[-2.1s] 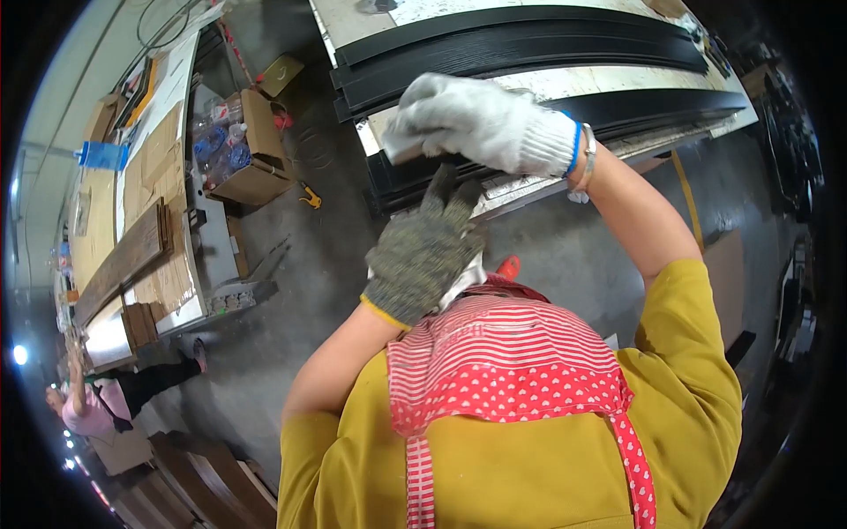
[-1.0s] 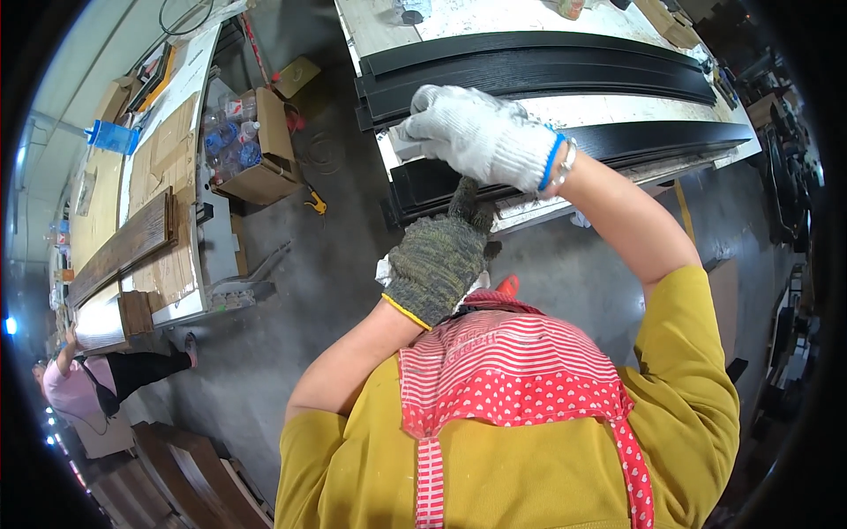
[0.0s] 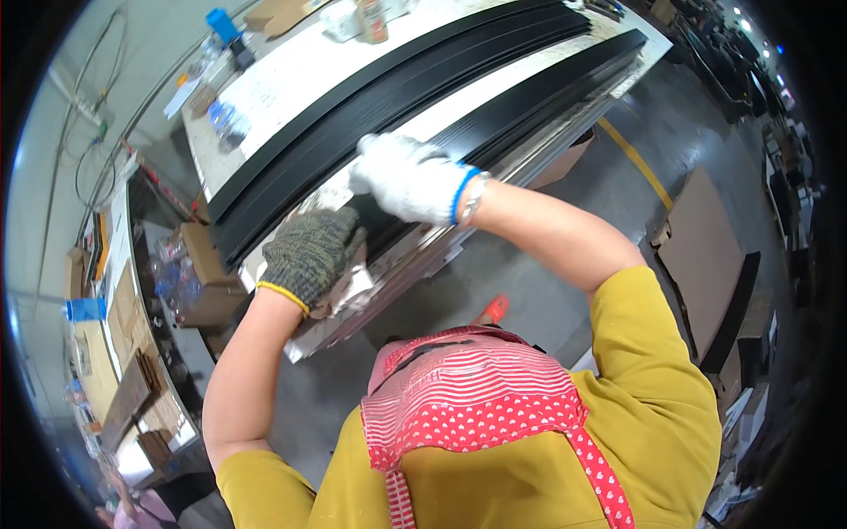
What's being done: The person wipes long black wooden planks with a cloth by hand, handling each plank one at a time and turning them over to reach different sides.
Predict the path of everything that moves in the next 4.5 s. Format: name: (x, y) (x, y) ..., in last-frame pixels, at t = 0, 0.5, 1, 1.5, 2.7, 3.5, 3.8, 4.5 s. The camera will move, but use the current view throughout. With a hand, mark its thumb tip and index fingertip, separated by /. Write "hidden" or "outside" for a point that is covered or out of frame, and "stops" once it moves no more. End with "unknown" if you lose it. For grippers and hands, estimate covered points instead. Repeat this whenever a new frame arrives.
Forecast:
long black wooden plank: (463, 139) (463, 139) (463, 139) (463, 139) (463, 139) (496, 93) (509, 82) (529, 109)
small white sponge block: (359, 179) (503, 81) (555, 54) (589, 37) (617, 24) (612, 11) (616, 11) (622, 27)
crumpled stained white cloth: (347, 287) (340, 247) (475, 146) (538, 112) (538, 119) (540, 116) (548, 115) (567, 139)
left hand: (359, 235)/(343, 228) (372, 208)/(354, 203) (509, 130)/(490, 130) (549, 103)/(532, 101) (536, 105)/(518, 104) (535, 102)/(506, 78) (535, 95)/(519, 81) (548, 115)/(523, 79)
right hand: (376, 184)/(366, 179) (518, 92)/(512, 86) (563, 61)/(557, 61) (598, 44)/(593, 43) (622, 26)/(619, 24) (616, 11)/(609, 9) (620, 7)/(615, 8) (622, 35)/(615, 21)

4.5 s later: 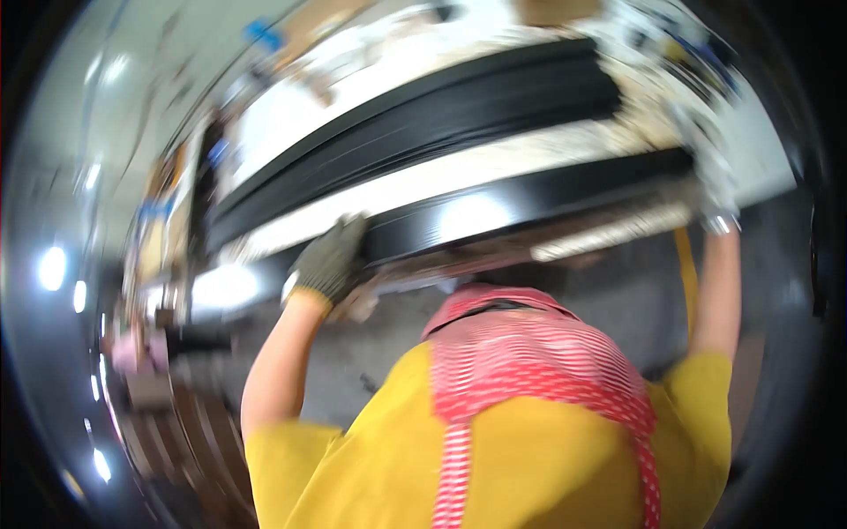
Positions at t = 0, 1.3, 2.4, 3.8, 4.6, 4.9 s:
long black wooden plank: (397, 234) (517, 185) stops
small white sponge block: (688, 126) (695, 140) (689, 139) (694, 142) (706, 180) (685, 182)
crumpled stained white cloth: (355, 302) (503, 243) stops
left hand: (368, 264)/(360, 214) (521, 221)/(522, 164) (520, 218)/(515, 162) (521, 219)/(514, 164) (514, 216)/(512, 162) (521, 217)/(517, 159)
right hand: (680, 142)/(681, 111) (703, 156)/(703, 123) (698, 157)/(694, 137) (701, 150)/(695, 146) (711, 198)/(710, 174) (683, 200)/(689, 178)

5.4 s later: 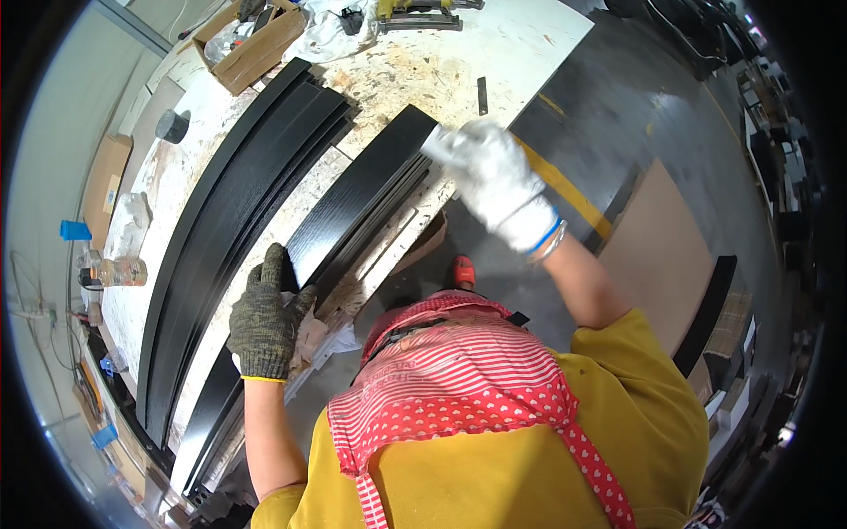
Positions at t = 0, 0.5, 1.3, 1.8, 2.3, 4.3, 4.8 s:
small white sponge block: (441, 145) (390, 202) (358, 237) (306, 297) (298, 308) (495, 48) (408, 30)
crumpled stained white cloth: (308, 337) (272, 360) (251, 412) (252, 414) (251, 412) (257, 106) (257, 106)
left hand: (308, 295)/(274, 249) (252, 323)/(227, 291) (245, 378)/(216, 348) (248, 373)/(218, 347) (247, 370)/(217, 345) (205, 94)/(189, 87) (326, 20)/(310, 25)
right hand: (452, 159)/(446, 144) (403, 216)/(397, 201) (356, 251)/(372, 238) (313, 306)/(307, 297) (301, 300)/(293, 281) (502, 53)/(492, 52) (425, 19)/(403, 25)

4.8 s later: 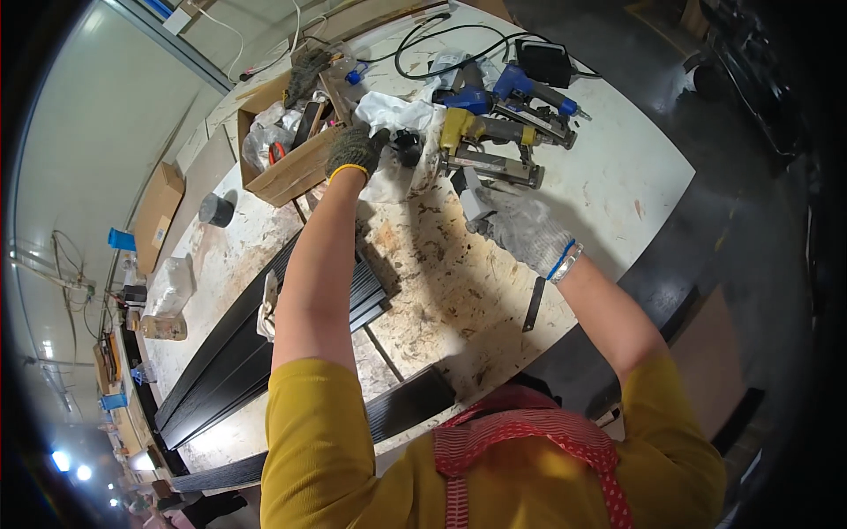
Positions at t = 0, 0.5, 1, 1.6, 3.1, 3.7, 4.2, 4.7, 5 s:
small white sponge block: (471, 196) (427, 131) (406, 132) (424, 143) (441, 140) (517, 234) (446, 429) (438, 415) (330, 461)
crumpled stained white cloth: (270, 304) (270, 304) (270, 304) (270, 304) (270, 304) (233, 356) (220, 469) stops
thin black applicator stick: hidden (388, 135) (381, 138) (396, 139) (348, 171) hidden hidden hidden hidden
left hand: (385, 129)/(368, 127) (366, 128)/(371, 139) (359, 133)/(370, 145) (384, 156)/(388, 157) (358, 165)/(336, 141) (226, 333)/(221, 320) (220, 460)/(209, 447) stops
right hand: (494, 187)/(468, 181) (429, 137)/(438, 124) (411, 139)/(417, 125) (445, 158)/(425, 137) (460, 144)/(444, 133) (532, 240)/(521, 219) (471, 441)/(454, 402) (443, 426)/(450, 411) (343, 470)/(334, 463)

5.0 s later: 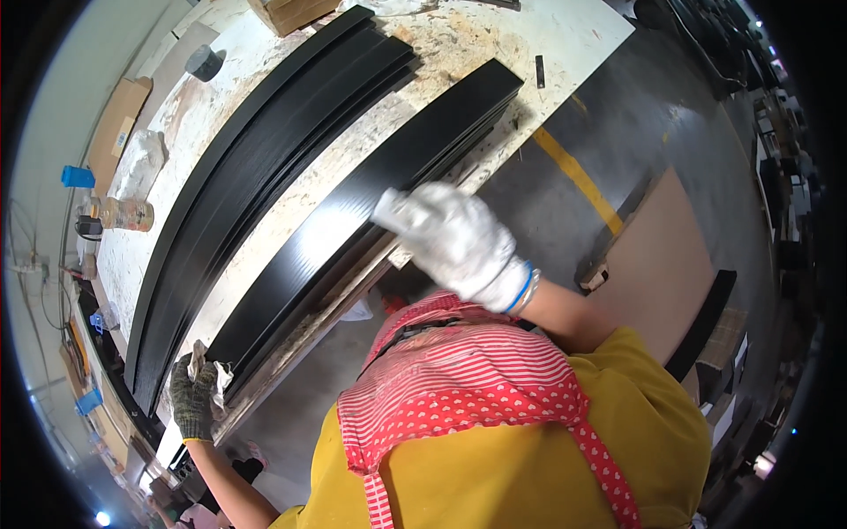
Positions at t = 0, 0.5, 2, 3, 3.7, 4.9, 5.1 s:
small white sponge block: (392, 210) (313, 283) (219, 391) (192, 432) (178, 454) (161, 462) (151, 459)
crumpled stained white cloth: (209, 373) (188, 411) (173, 448) (163, 464) (164, 472) (176, 492) (198, 485)
left hand: (207, 368)/(191, 356) (183, 402)/(171, 388) (173, 429)/(160, 416) (159, 444)/(153, 434) (166, 451)/(157, 438) (180, 475)/(176, 465) (198, 484)/(190, 471)
right hand: (410, 222)/(399, 209) (327, 296)/(319, 283) (236, 398)/(219, 390) (200, 437)/(194, 433) (193, 461)/(180, 456) (172, 468)/(161, 465) (156, 463)/(151, 456)

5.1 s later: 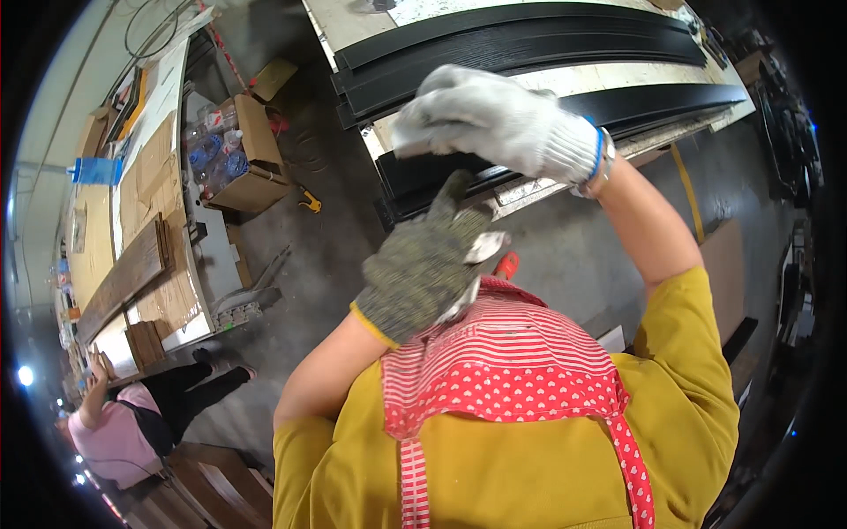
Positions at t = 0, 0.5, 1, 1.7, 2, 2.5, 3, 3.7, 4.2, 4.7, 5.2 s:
small white sponge block: (410, 138) (379, 105) (385, 156) (402, 131) (389, 139) (412, 133) (569, 88) (619, 78) (672, 77) (702, 77) (720, 82)
crumpled stained white cloth: (476, 264) (477, 269) (471, 280) (474, 279) (473, 281) (471, 279) (457, 270) (604, 132) (646, 132) (693, 116) (692, 114)
left hand: (489, 256)/(483, 221) (485, 236)/(485, 214) (481, 247)/(488, 227) (490, 237)/(481, 205) (483, 242)/(481, 212) (475, 248)/(472, 215) (458, 242)/(458, 210) (608, 111)/(608, 95) (655, 119)/(647, 103) (699, 110)/(688, 97) (693, 108)/(683, 95)
right hand: (440, 145)/(425, 128) (389, 115)/(387, 106) (392, 165)/(385, 154) (395, 142)/(404, 133) (399, 145)/(401, 139) (426, 138)/(421, 132) (568, 95)/(565, 88) (636, 90)/(628, 84) (678, 87)/(673, 84) (706, 84)/(703, 82) (722, 83)/(719, 84)

